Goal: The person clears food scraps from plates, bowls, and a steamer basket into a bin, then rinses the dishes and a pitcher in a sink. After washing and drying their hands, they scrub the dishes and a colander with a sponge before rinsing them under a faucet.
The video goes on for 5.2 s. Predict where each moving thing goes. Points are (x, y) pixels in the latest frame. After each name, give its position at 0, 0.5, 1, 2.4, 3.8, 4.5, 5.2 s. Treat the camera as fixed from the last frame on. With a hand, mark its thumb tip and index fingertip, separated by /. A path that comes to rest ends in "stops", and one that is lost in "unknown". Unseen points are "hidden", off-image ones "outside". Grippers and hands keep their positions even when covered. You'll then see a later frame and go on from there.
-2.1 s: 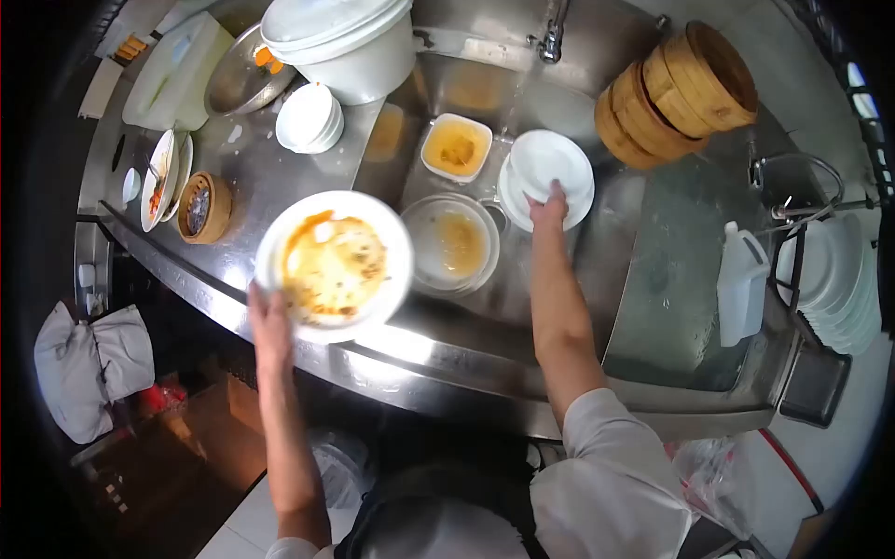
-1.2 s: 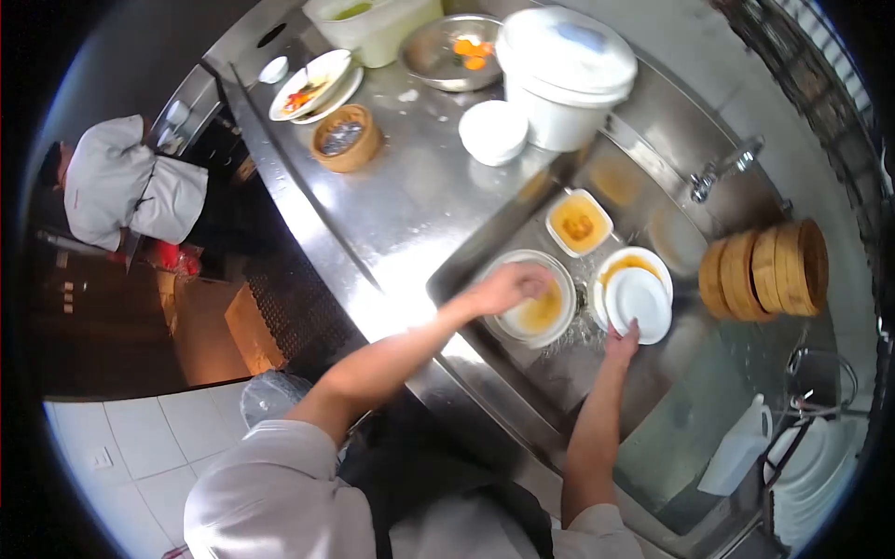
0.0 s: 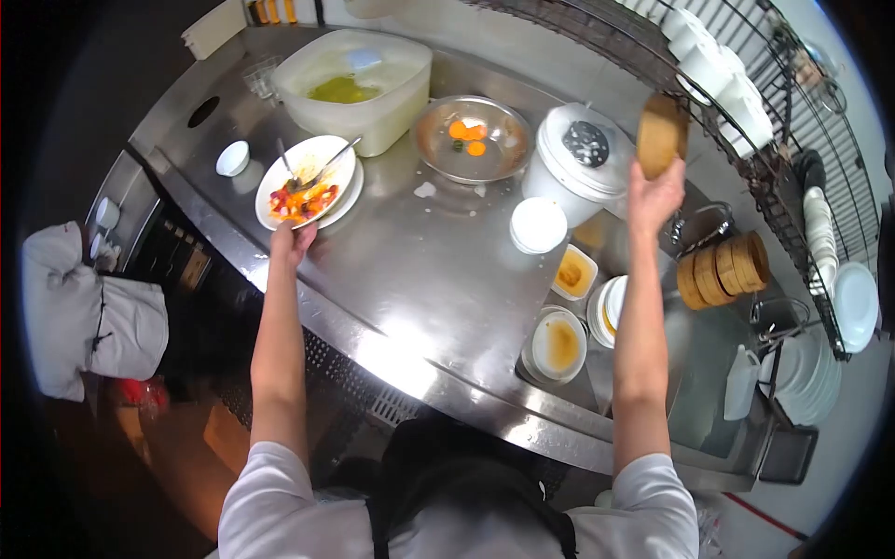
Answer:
bamboo steamer basket: (661, 136) (597, 314) (605, 359) (616, 384) (761, 256) stops
large white plate with red-orange sauce: (305, 183) (350, 231) (411, 274) (411, 274) (465, 327) (565, 340) (623, 366)
metal spoon and fork: (305, 170) (354, 203) (442, 275) (380, 72) hidden hidden hidden
metal spoon: hidden hidden (340, 182) (386, 72) hidden hidden hidden
red and orange food scraps: (301, 201) (334, 248) (392, 272) (392, 272) (439, 323) (544, 370) (615, 364)
left hand: (294, 216)/(303, 217) (312, 266)/(318, 262) (400, 260)/(405, 234) (376, 44)/(372, 26) (432, 364)/(427, 352) (597, 393)/(589, 381) (637, 347)/(641, 358)
right hand: (639, 160)/(667, 153) (608, 335)/(622, 319) (623, 376)/(634, 362) (632, 399)/(637, 391) (557, 367)/(539, 347) (621, 378)/(618, 354) (652, 393)/(645, 380)

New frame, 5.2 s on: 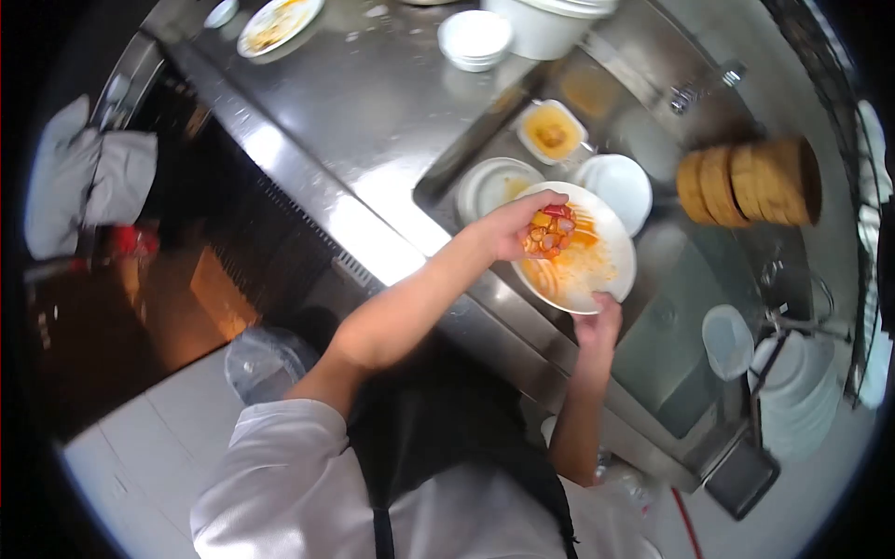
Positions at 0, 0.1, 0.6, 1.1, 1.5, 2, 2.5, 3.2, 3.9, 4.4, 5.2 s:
large white plate with red-orange sauce: (573, 247) (580, 235) (596, 230) (620, 273) (625, 269) (629, 261) (623, 259) (529, 231) (502, 226) stops
red and orange food scraps: (550, 231) (498, 225) (234, 391) hidden hidden hidden hidden hidden hidden hidden hidden
stack of shallow white dishes with brown residue: (501, 193) (501, 193) (501, 193) (535, 219) (503, 206) (509, 230) (509, 219) (500, 207) (505, 218) (509, 209) (509, 209)
crumpled white napkin: hidden hidden hidden hidden hidden hidden hidden hidden (265, 24) (265, 24) outside
left hand: (564, 198)/(569, 218) (495, 180)/(505, 203) (213, 382)/(217, 381) (531, 196)/(522, 179) (503, 174)/(502, 164) (501, 201)/(507, 196) (498, 188)/(499, 181) (490, 171)/(488, 161) (483, 196)/(483, 187) (310, 75)/(314, 75) outside
right hand: (596, 294)/(597, 277) (608, 283)/(610, 264) (625, 275)/(627, 253) (635, 311)/(641, 297) (641, 315)/(650, 298) (648, 309)/(655, 292) (642, 286)/(654, 269) (560, 246)/(564, 245) (560, 216)/(563, 215) (350, 60)/(350, 62) (297, 30)/(308, 38)

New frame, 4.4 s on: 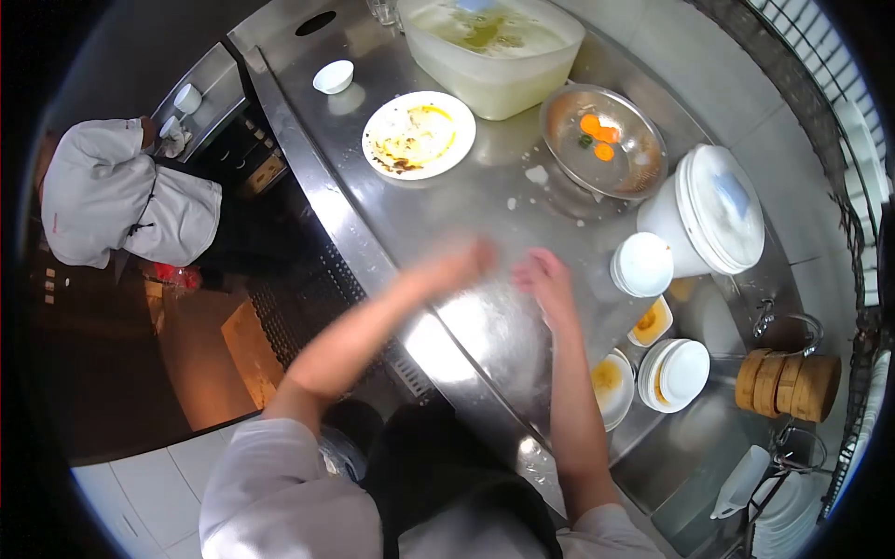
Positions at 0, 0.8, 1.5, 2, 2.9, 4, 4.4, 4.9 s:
white plate with yellow streak and dark specks: (418, 136) (416, 133) (439, 161) (576, 431) (664, 395) (672, 379) stops
crumpled white napkin: (396, 126) (596, 94) stops
small white bowl: (333, 77) (333, 77) (396, 86) (574, 236) (646, 264) stops
left hand: (486, 269)/(487, 265) (551, 66)/(558, 55) (402, 106)/(403, 99) (569, 282)/(570, 281) (660, 391)/(652, 383) (674, 405)/(672, 400) (664, 407)/(664, 402) (722, 432)/(718, 434)
right hand: (528, 259)/(523, 256) (450, 168)/(459, 182) (469, 181)/(489, 182) (610, 466)/(617, 448) (677, 399)/(668, 393) (679, 399)/(673, 394) (713, 492)/(713, 486) (748, 499)/(747, 489)

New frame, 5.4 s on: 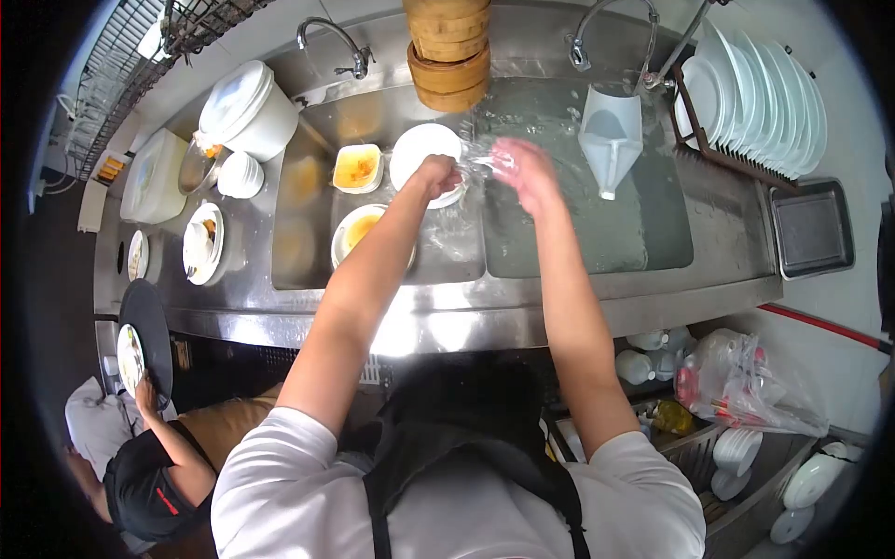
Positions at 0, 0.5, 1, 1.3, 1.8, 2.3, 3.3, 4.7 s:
translucent plastic pitcher: (611, 140) (614, 140) (580, 187) (559, 204) (533, 205) (410, 201) (491, 171) (570, 203)
left hand: (453, 161)/(457, 164) (416, 223)/(419, 218) (390, 262)/(387, 262) (413, 245)/(411, 240) (454, 154)/(465, 154) (353, 183)/(360, 182) (197, 239)/(198, 239) (152, 171)/(164, 170)
right hand: (506, 144)/(500, 144) (596, 153)/(613, 164) (585, 232)/(604, 232) (580, 213)/(589, 215) (572, 199)/(577, 217) (439, 207)/(444, 221) (506, 188)/(500, 208) (540, 225)/(562, 235)

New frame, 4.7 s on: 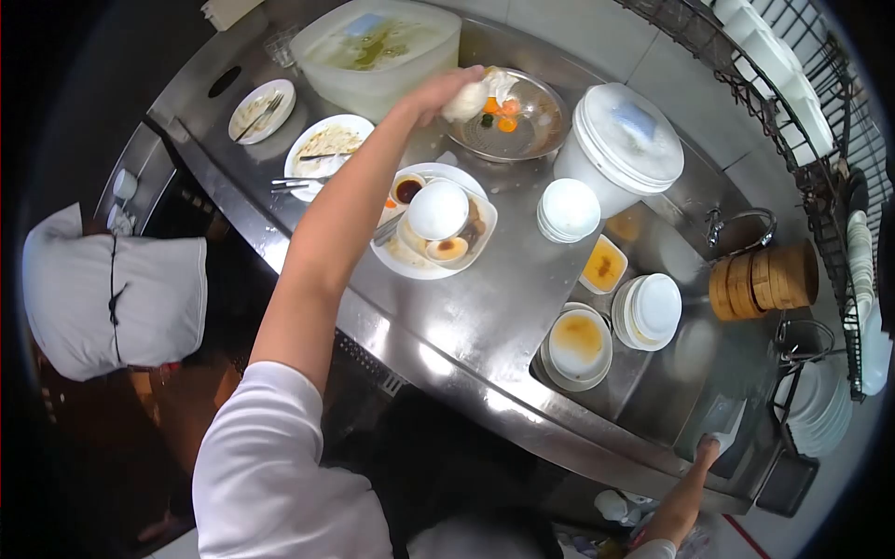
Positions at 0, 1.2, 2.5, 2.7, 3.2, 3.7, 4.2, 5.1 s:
translucent plastic pitcher: (723, 423) (752, 387) (768, 366) (771, 367) (775, 373) (771, 391) (770, 393) (756, 345)
lump of white rice: (466, 101) (521, 123) stops
white rice bowl: (438, 211) (579, 193) (576, 213) (577, 211) (577, 208) (580, 210) (575, 206) (564, 198)
left hand: (481, 74)/(481, 88) (553, 171)/(549, 163) (575, 221)/(575, 177) (575, 216)/(575, 172) (590, 228)/(576, 168) (588, 234)/(574, 170) (593, 225)/(561, 167) (585, 208)/(565, 168)
right hand: (705, 429)/(706, 439) (741, 407)/(736, 400) (716, 310)/(707, 318) (715, 307)/(706, 317) (713, 311)/(705, 324) (709, 320)/(701, 333) (706, 314)/(699, 328) (721, 288)/(713, 305)

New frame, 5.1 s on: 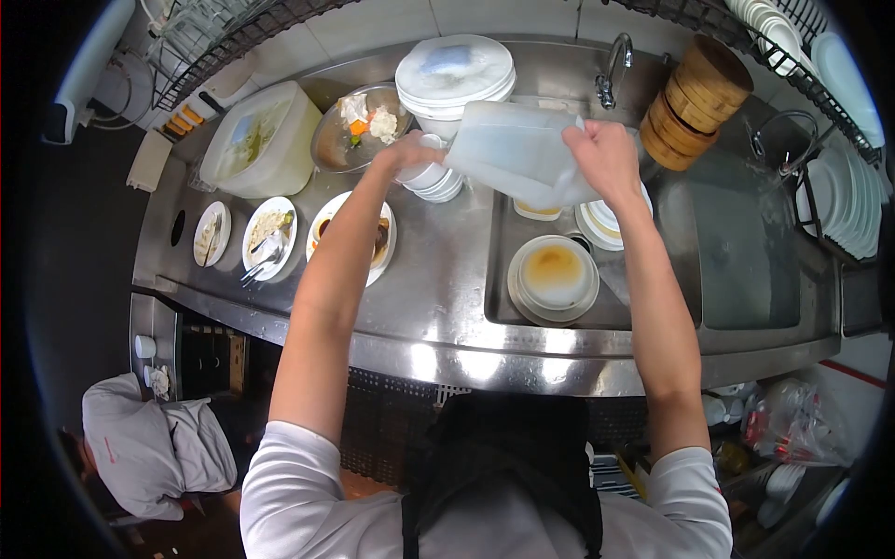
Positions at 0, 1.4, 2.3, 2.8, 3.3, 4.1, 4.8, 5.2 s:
translucent plastic pitcher: (522, 154) (749, 246) (729, 170) stops
small sauce dish: (323, 228) (323, 228) (324, 229) (313, 224) (425, 196) (586, 196) (583, 214) (592, 201)
left hand: (445, 157)/(422, 137) (326, 231)/(323, 234) (320, 248)/(318, 208) (310, 244)/(312, 208) (419, 221)/(438, 169) (599, 199)/(594, 187) (582, 224)/(572, 205) (390, 230)/(387, 226)
right hand: (570, 134)/(586, 156) (760, 263)/(753, 269) (602, 250)/(606, 245) (602, 117)/(611, 118) (627, 118)/(615, 123) (602, 183)/(587, 182) (577, 203)/(568, 200) (594, 202)/(586, 195)

